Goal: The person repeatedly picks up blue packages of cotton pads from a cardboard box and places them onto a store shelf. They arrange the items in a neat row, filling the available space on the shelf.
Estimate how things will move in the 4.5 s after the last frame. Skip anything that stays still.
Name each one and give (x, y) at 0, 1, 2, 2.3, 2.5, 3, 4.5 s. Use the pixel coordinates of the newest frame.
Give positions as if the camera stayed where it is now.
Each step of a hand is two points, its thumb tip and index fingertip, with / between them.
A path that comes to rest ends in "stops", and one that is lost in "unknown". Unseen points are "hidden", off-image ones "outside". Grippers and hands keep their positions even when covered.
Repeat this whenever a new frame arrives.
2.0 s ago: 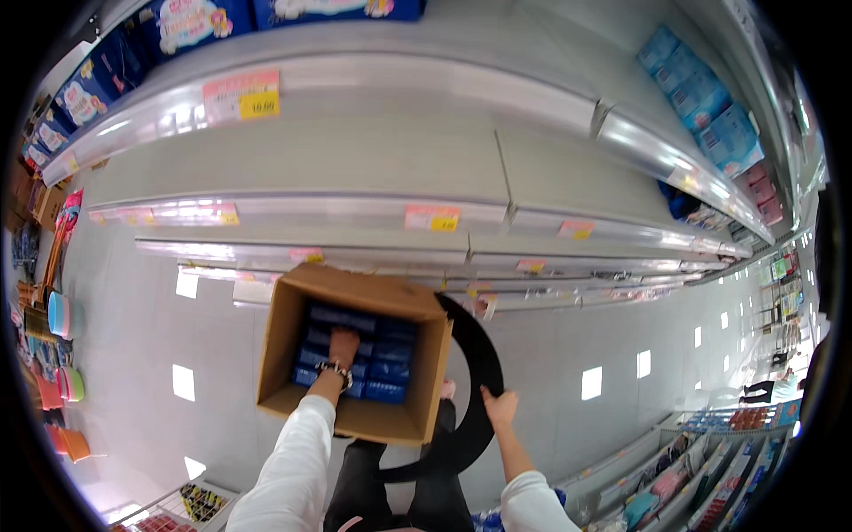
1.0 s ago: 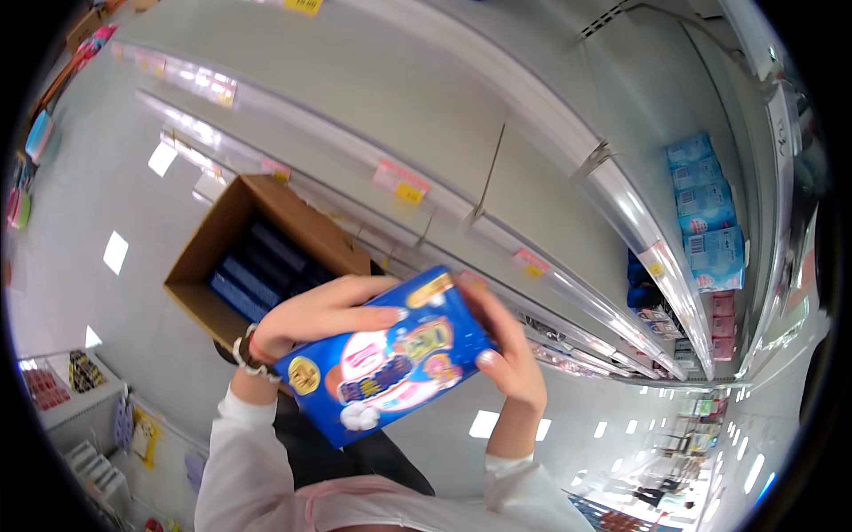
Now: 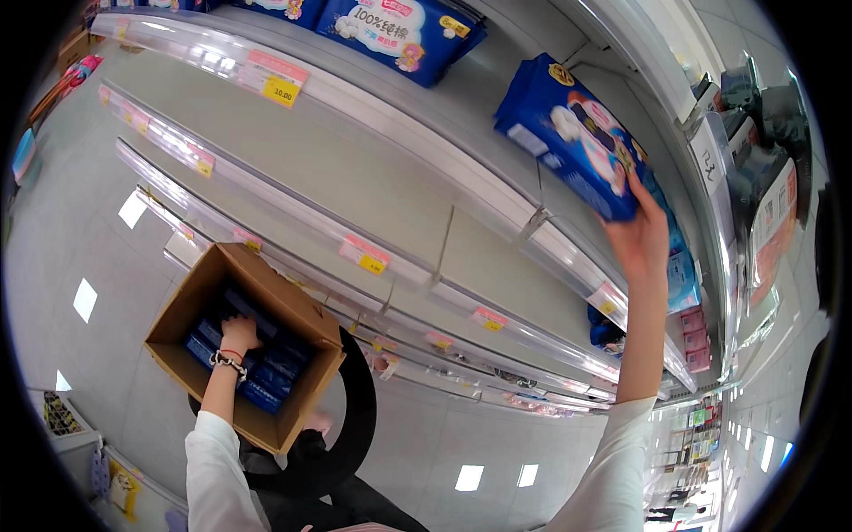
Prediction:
blue cotton pad package: (572, 136) (519, 66) (526, 76) (519, 74) (518, 76) (518, 76) hidden
blue cotton pad package: hidden hidden (264, 357) (281, 350) (287, 330) (359, 426) (531, 89)
left hand: (257, 350)/(247, 323) (256, 325)/(255, 310) (253, 342)/(255, 329) (259, 351)/(267, 329) (244, 295)/(272, 287) (352, 361)/(367, 334) (345, 338)/(335, 341)
right hand: (633, 174)/(616, 159) (540, 118)/(549, 100) (548, 119)/(547, 83) (556, 98)/(556, 68) (559, 77)/(557, 52) (401, 437)/(309, 346) (560, 117)/(577, 89)

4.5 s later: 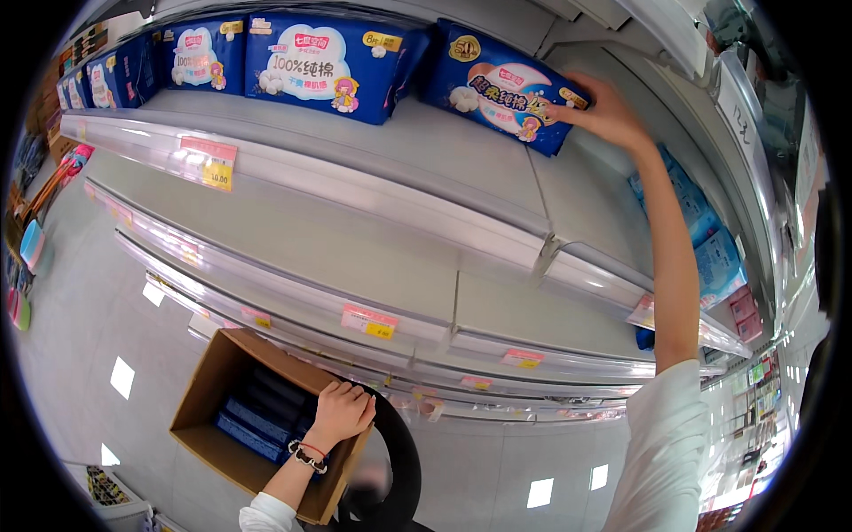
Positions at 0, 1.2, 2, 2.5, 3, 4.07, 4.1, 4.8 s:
blue cotton pad package: (506, 90) (516, 75) (502, 84) (487, 75) (499, 88) stops
blue cotton pad package: hidden hidden hidden hidden (288, 454) (398, 455) (392, 446) (441, 351)
left hand: (372, 400)/(362, 405) (288, 414)/(278, 394) (291, 431)/(285, 420) (278, 417)/(281, 409) (281, 474)/(284, 441) (395, 495)/(364, 437) (384, 491)/(351, 434) (367, 431)/(368, 402)
right hand: (545, 113)/(556, 76) (542, 93)/(573, 71) (539, 98)/(571, 72) (535, 91)/(564, 71) (567, 174)/(586, 138) (437, 494)/(429, 435) (441, 489)/(437, 420) (540, 394)/(542, 291)

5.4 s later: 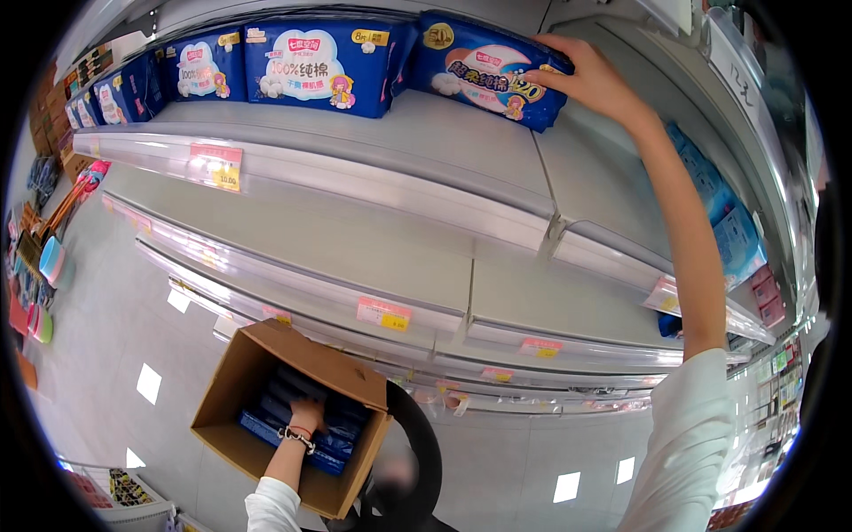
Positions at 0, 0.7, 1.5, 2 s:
blue cotton pad package: (490, 73) (481, 75) (497, 87) (511, 54)
left hand: (326, 433)/(319, 401) (340, 442)/(318, 408) (355, 420)/(339, 395) (348, 403)/(335, 389)
right hand: (529, 78)/(531, 48) (509, 59)/(518, 48) (505, 60)/(519, 58) (537, 35)/(545, 35)

